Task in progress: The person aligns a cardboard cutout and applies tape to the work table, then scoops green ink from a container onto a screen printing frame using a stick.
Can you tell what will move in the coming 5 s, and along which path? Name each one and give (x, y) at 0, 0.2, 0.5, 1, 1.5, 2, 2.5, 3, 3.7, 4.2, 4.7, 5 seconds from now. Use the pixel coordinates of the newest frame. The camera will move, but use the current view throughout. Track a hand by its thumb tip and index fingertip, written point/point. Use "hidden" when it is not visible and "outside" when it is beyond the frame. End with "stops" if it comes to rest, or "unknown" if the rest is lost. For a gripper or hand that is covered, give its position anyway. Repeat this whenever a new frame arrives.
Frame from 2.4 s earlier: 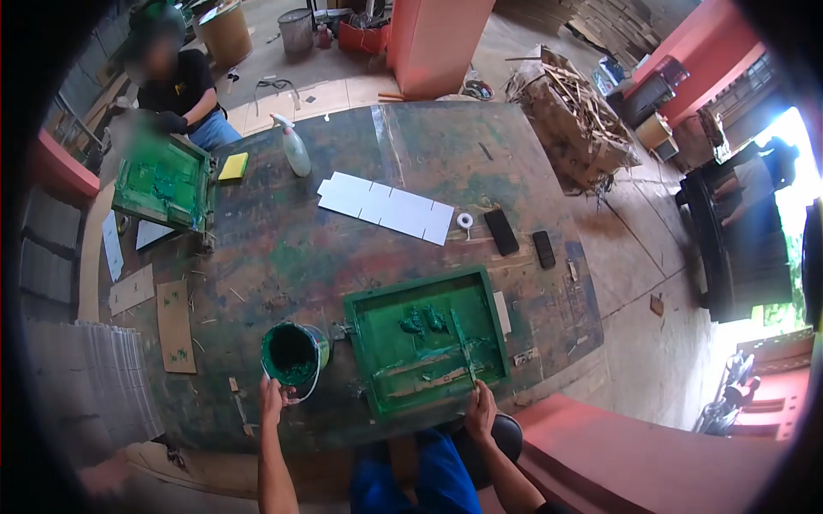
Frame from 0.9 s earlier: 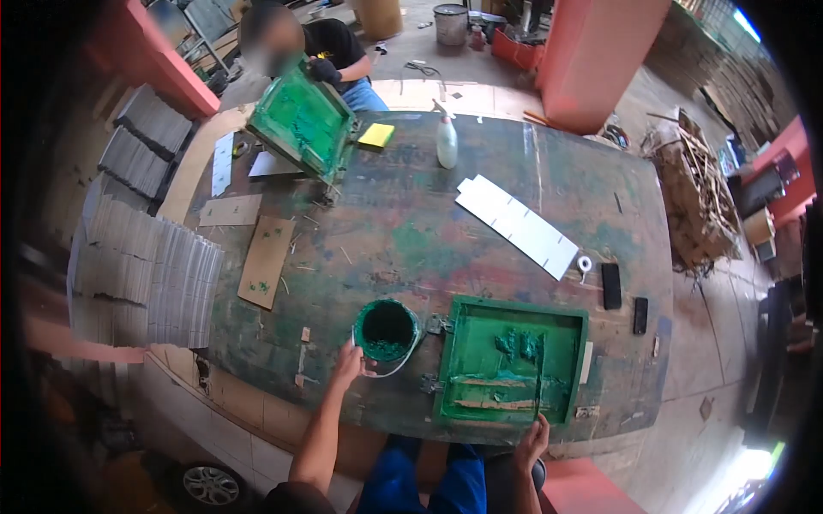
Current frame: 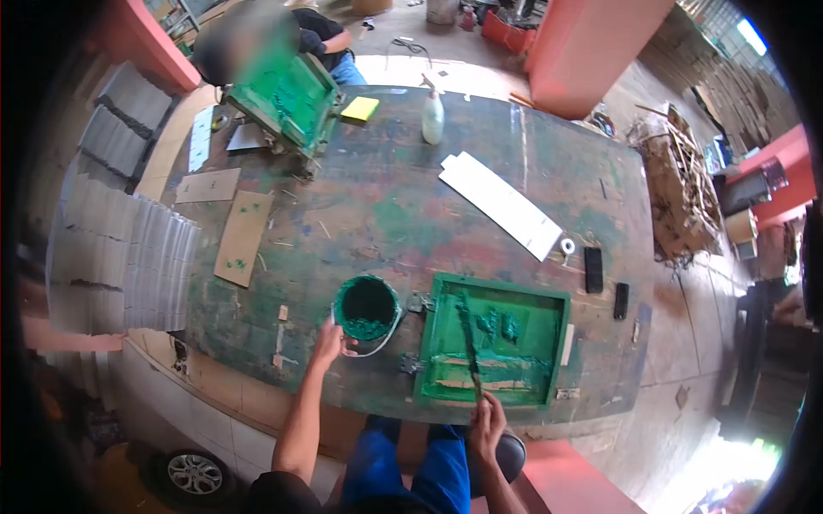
small bucket of green ink: (366, 310) (367, 310) (367, 309) (368, 309) (367, 310) (376, 311) (383, 308) (376, 308) (368, 309) stops
ink-covered wooden stick: (469, 344) (434, 342) (399, 334) (391, 336) (397, 326) (393, 316) (394, 326) (386, 327) (387, 327) (436, 351) (527, 363) (527, 344)
right hand: (483, 402)/(480, 394) (465, 397)/(460, 387) (440, 386)/(434, 377) (417, 374)/(414, 360) (413, 361)/(414, 343) (407, 334)/(405, 325) (415, 343)/(409, 333) (420, 358)/(412, 345) (431, 369)/(422, 357) (480, 393)/(471, 386) (537, 409)/(534, 401) (531, 389)/(534, 378)

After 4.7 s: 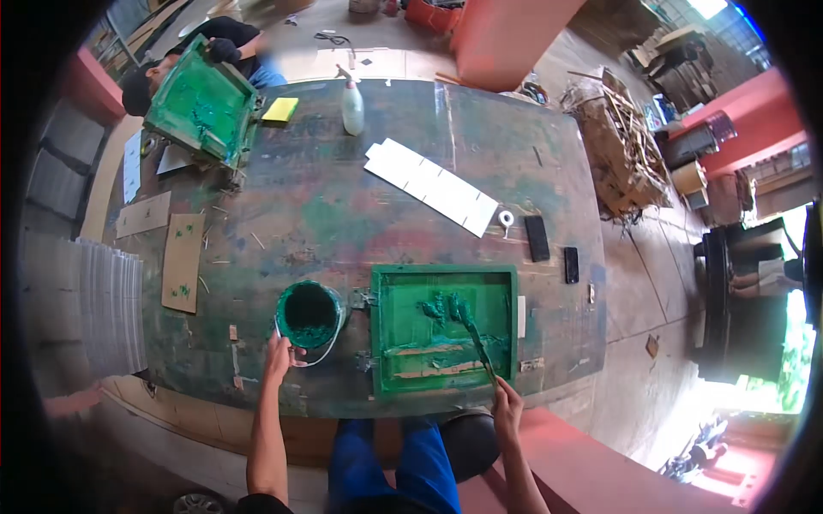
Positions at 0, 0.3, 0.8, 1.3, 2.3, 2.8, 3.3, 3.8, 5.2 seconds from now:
ink-covered wooden stick: (480, 344) (478, 325) (476, 321) (483, 321) (482, 323) (485, 325) (493, 328) (384, 337) hidden
right hand: (500, 389)/(494, 380) (488, 370)/(490, 357) (482, 363)/(485, 348) (484, 366)/(486, 354) (471, 372)/(480, 355) (476, 374)/(484, 357) (479, 379)/(488, 363) (425, 392)/(422, 374) (346, 316)/(342, 313)

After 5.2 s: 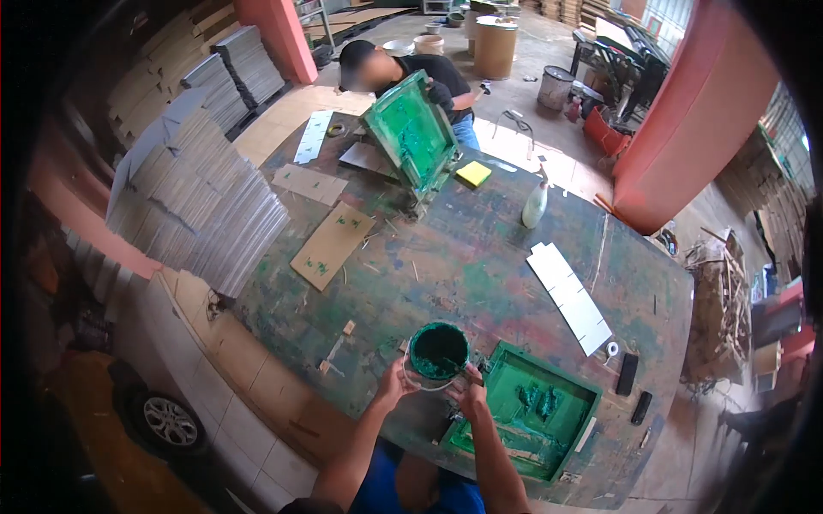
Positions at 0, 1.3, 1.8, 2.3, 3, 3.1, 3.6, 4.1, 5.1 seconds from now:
small bucket of green ink: (437, 353) (433, 292) stops
left hand: (400, 361)/(407, 357) (356, 359)/(348, 331) (331, 350)/(316, 322) unknown
right hand: (472, 368)/(465, 364) (439, 406)/(432, 402) (391, 385)/(394, 388) unknown

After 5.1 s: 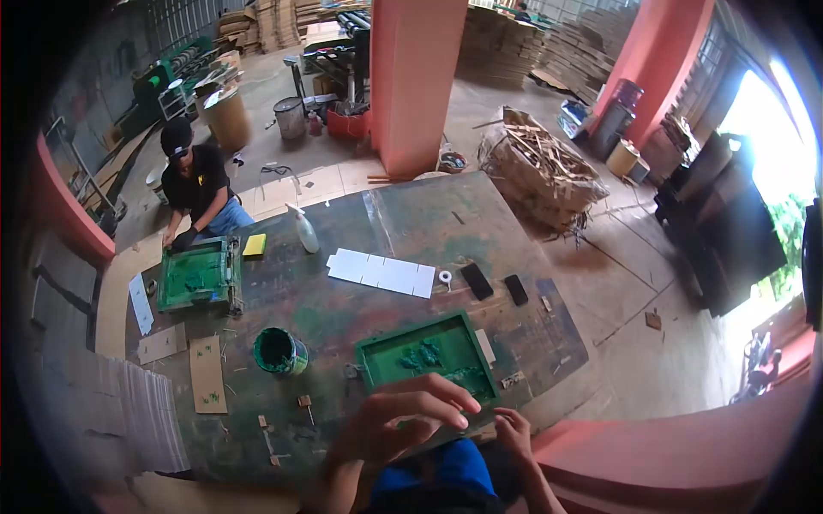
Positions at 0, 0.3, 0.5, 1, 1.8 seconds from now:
left hand: (441, 421)/(459, 422) (484, 393)/(489, 377) (526, 364)/(543, 351) (655, 324)/(659, 317) (601, 334)/(599, 332)
right hand: (497, 417)/(494, 411) (570, 421)/(568, 417) (612, 426)/(609, 425) (658, 398)/(656, 399) (654, 381)/(653, 380)

